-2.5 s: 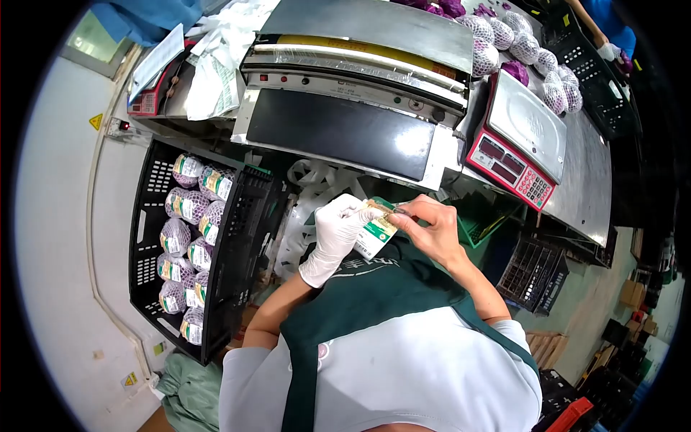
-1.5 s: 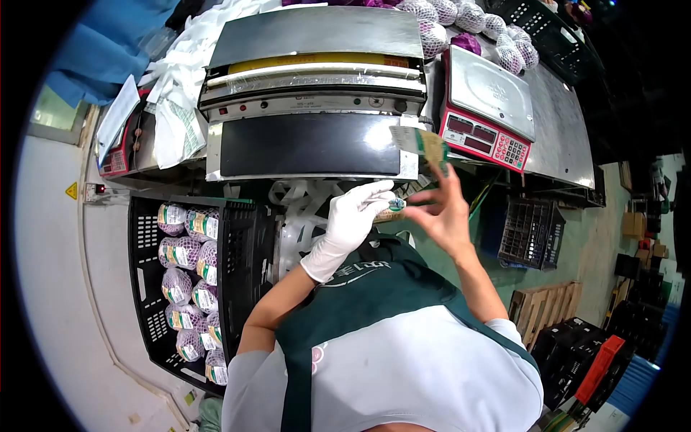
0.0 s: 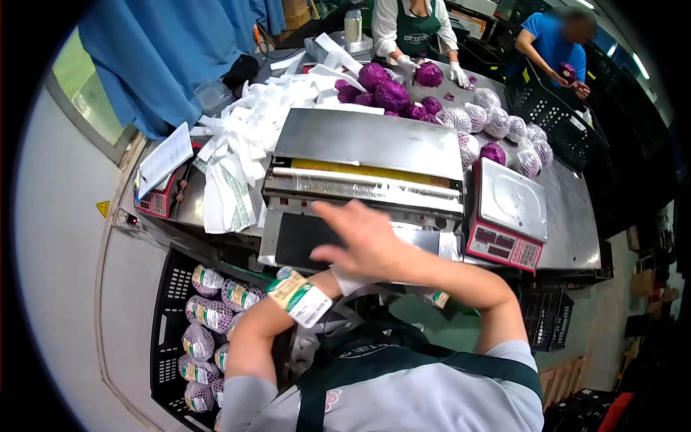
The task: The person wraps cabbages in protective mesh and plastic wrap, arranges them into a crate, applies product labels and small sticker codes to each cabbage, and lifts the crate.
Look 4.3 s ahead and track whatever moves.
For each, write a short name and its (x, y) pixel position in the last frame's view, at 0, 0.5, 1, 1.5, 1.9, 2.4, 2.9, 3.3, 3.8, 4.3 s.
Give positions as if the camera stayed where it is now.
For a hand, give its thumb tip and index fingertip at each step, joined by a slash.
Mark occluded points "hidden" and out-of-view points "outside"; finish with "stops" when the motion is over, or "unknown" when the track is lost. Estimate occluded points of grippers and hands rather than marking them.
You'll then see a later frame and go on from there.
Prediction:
red cabbage: hidden hidden (397, 97) (392, 88) (489, 141) (513, 195) stops
white foam mesh sleeve: hidden hidden hidden hidden hidden (248, 81) (380, 189) (421, 262) (487, 281) (503, 268)
green and white product label: (299, 298) (245, 222) (240, 185) (211, 190) (219, 167) (217, 142) (269, 170) (363, 281) (431, 286) (468, 257)
left hand: (422, 263)/(414, 254) (329, 166)/(325, 161) (320, 158)/(318, 150) (285, 145)/(284, 139) (270, 110)/(261, 94) (250, 75)/(249, 62) (360, 140)/(368, 117) (434, 214)/(434, 188) (486, 226)/(485, 224) (521, 199)/(520, 200)
right hand: (323, 256)/(320, 206) (382, 89)/(388, 78) (373, 102)/(383, 76) (382, 93)/(393, 68) (481, 138)/(508, 127) (504, 192)/(536, 186) (486, 191)/(461, 174) (442, 218)/(439, 206) (509, 240)/(510, 232) (507, 241)/(500, 239)

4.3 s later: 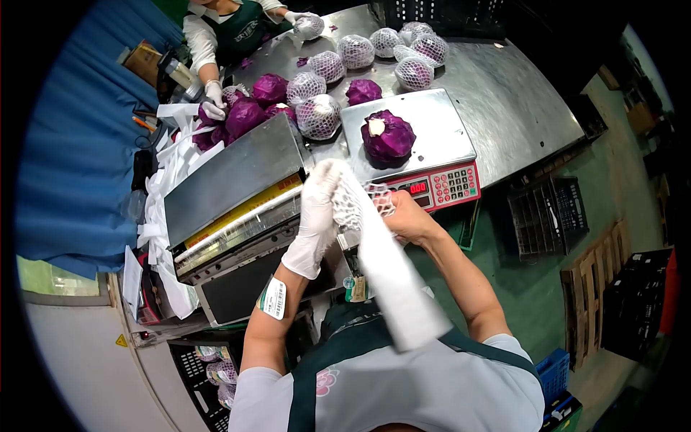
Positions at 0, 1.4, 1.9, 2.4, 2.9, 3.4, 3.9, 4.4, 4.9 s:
red cabbage: (388, 138) (262, 281) (191, 216) (202, 198) stops
white foam mesh sleeve: (380, 254) (263, 280) (190, 206) (202, 194) stops
green and white product label: (273, 297) (218, 348) (185, 305) (157, 302) (157, 309) (144, 344) (195, 301) (179, 225) (192, 243)
clear plastic wrap piece: hidden hidden hidden hidden (218, 230) (193, 243) (213, 227) (177, 172) (211, 190)
left hand: (336, 167)/(343, 165) (210, 272)/(245, 259) (165, 221)/(170, 211) (180, 226)/(183, 229) (192, 253)/(194, 248) (163, 274)/(164, 272) (185, 234)/(187, 234) (140, 173)/(147, 173) (184, 200)/(199, 194)
right hand: (365, 220)/(363, 218) (269, 226)/(263, 241) (185, 235)/(190, 196) (198, 212)/(199, 166) (266, 215)/(258, 215) (259, 209)/(255, 213) (259, 212)/(265, 213) (189, 138)/(191, 127) (225, 183)/(221, 146)

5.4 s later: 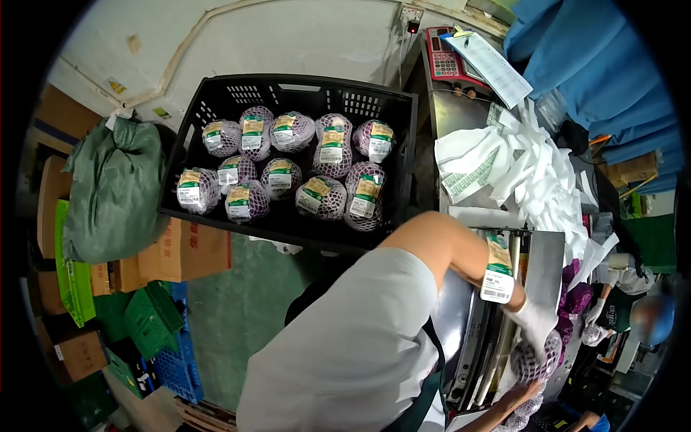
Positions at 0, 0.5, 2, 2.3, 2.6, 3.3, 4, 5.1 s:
red cabbage: (537, 355) (440, 355) (425, 387) (384, 413) (386, 412) (542, 346) (544, 317) (547, 318)
white foam mesh sleeve: (537, 355) (440, 355) (425, 387) (384, 413) (386, 412) (542, 346) (545, 317) (548, 317)
green and white product label: (498, 269) (415, 261) (356, 334) (321, 348) (314, 341) (499, 252) (503, 188) (512, 232)
clear plastic wrap piece: (533, 352) (445, 345) (426, 384) (387, 412) (385, 411) (542, 346) (545, 317) (546, 317)
left hand: (536, 365)/(533, 333) (471, 339)/(450, 317) (459, 369)/(448, 365) (416, 404)/(405, 405) (410, 384)/(406, 389) (532, 333)/(570, 337) (511, 282)/(511, 292) (530, 314)/(559, 298)
right hand: (535, 380)/(536, 377) (508, 395)/(500, 393) (432, 382)/(433, 385) (442, 421)/(437, 422) outside/(401, 403) (527, 358)/(561, 353) (494, 386)/(502, 372) (531, 335)/(553, 331)

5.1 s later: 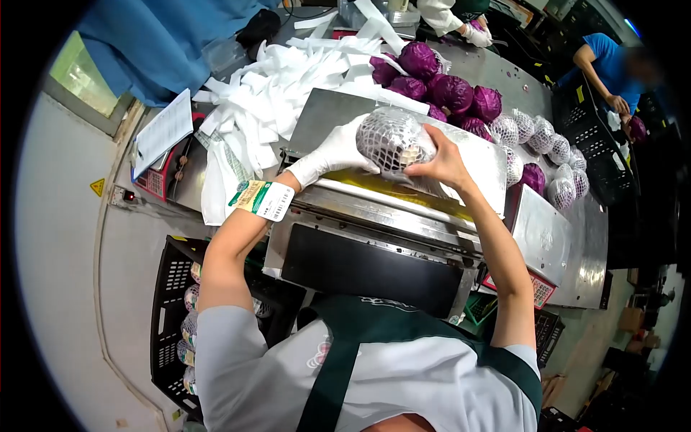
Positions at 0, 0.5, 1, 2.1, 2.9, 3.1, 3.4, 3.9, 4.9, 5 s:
red cabbage: (393, 141) (380, 293) (381, 296) (417, 383) (250, 379) (225, 370) (217, 363) (197, 341) (197, 342) (200, 337)
white foam mesh sleeve: (393, 139) (380, 293) (381, 296) (417, 383) (250, 379) (225, 370) (217, 363) (197, 341) (197, 342) (200, 337)
green and white product label: (261, 199) (236, 293) (241, 349) (336, 401) outside outside (228, 431) outside (192, 345) (196, 340)
clear plastic wrap piece: (393, 141) (380, 293) (381, 295) (418, 380) (253, 377) (227, 368) (219, 361) (199, 339) (199, 340) (201, 334)
left hand: (376, 171)/(374, 117) (364, 269)/(369, 300) (334, 275)/(323, 290) (388, 361)/(397, 354) (245, 399)/(226, 368) (199, 380)/(208, 360) (198, 373)/(195, 354) (198, 364)/(195, 360) (226, 396)/(229, 391) (222, 402)/(224, 397)
right hand: (407, 171)/(422, 127) (404, 270)/(384, 289) (426, 304)/(429, 323) (386, 420)/(371, 417) (242, 397)/(230, 358) (199, 372)/(208, 353) (199, 366)/(202, 347) (208, 339)/(191, 325) (188, 357)/(178, 338) (194, 349)/(173, 331)

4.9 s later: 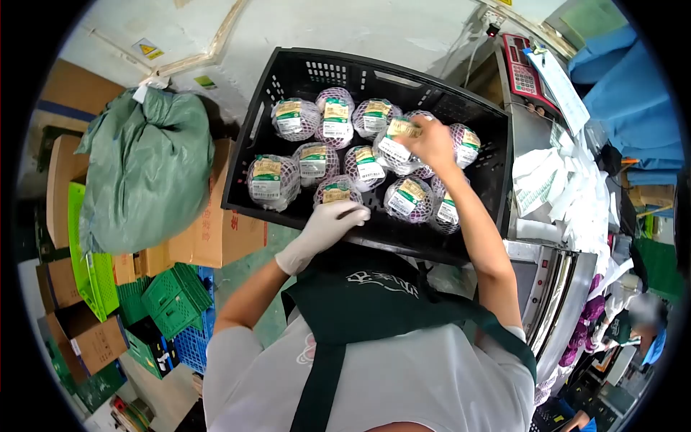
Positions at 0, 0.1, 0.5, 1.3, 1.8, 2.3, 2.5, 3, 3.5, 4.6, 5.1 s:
sheet of small green stickers: (534, 194) (534, 194) (534, 194) (534, 194) (534, 194) (440, 171) (422, 192) (394, 194) (391, 206) (323, 245) (325, 242)
crumpled white backing paper: (534, 170) (534, 170) (534, 170) (575, 170) (647, 222) hidden hidden hidden hidden hidden hidden
left hand: (363, 214)/(366, 214) (348, 207)/(351, 205) (354, 200)/(354, 197) (383, 199)/(385, 198) (392, 207)/(394, 204) (355, 102)/(355, 51) (371, 163)/(371, 76) (339, 171)/(339, 158) (326, 162)/(326, 165) (248, 168)/(256, 177) (249, 166)/(256, 171)
right hand: (394, 140)/(413, 122) (395, 143)/(416, 112) (381, 155)/(393, 127) (578, 194)/(579, 190) (625, 238)/(626, 233) (510, 217)/(506, 198) (499, 225)/(488, 211) (441, 209)/(455, 202) (436, 198)/(431, 194) (477, 144)/(479, 147) (477, 147)/(480, 151)

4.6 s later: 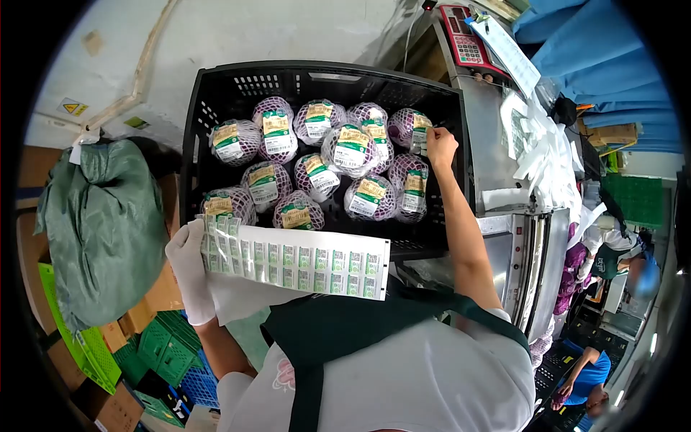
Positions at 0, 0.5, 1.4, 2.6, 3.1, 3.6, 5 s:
sheet of small green stickers: (294, 262) (294, 258) (299, 258) (297, 259) (295, 235) (304, 237) (257, 277)
left hand: (198, 221)/(209, 227) (198, 217)/(207, 220) (196, 225)/(203, 228) (193, 239)/(197, 241) (195, 238)/(203, 234) (201, 244)/(206, 237) (162, 285)/(167, 285)
right hand: (430, 128)/(432, 130) (430, 130)/(433, 133) (386, 132)/(398, 135) (285, 131)/(286, 122) (243, 139)/(251, 139) (196, 240)/(201, 227) (274, 174)/(276, 171)

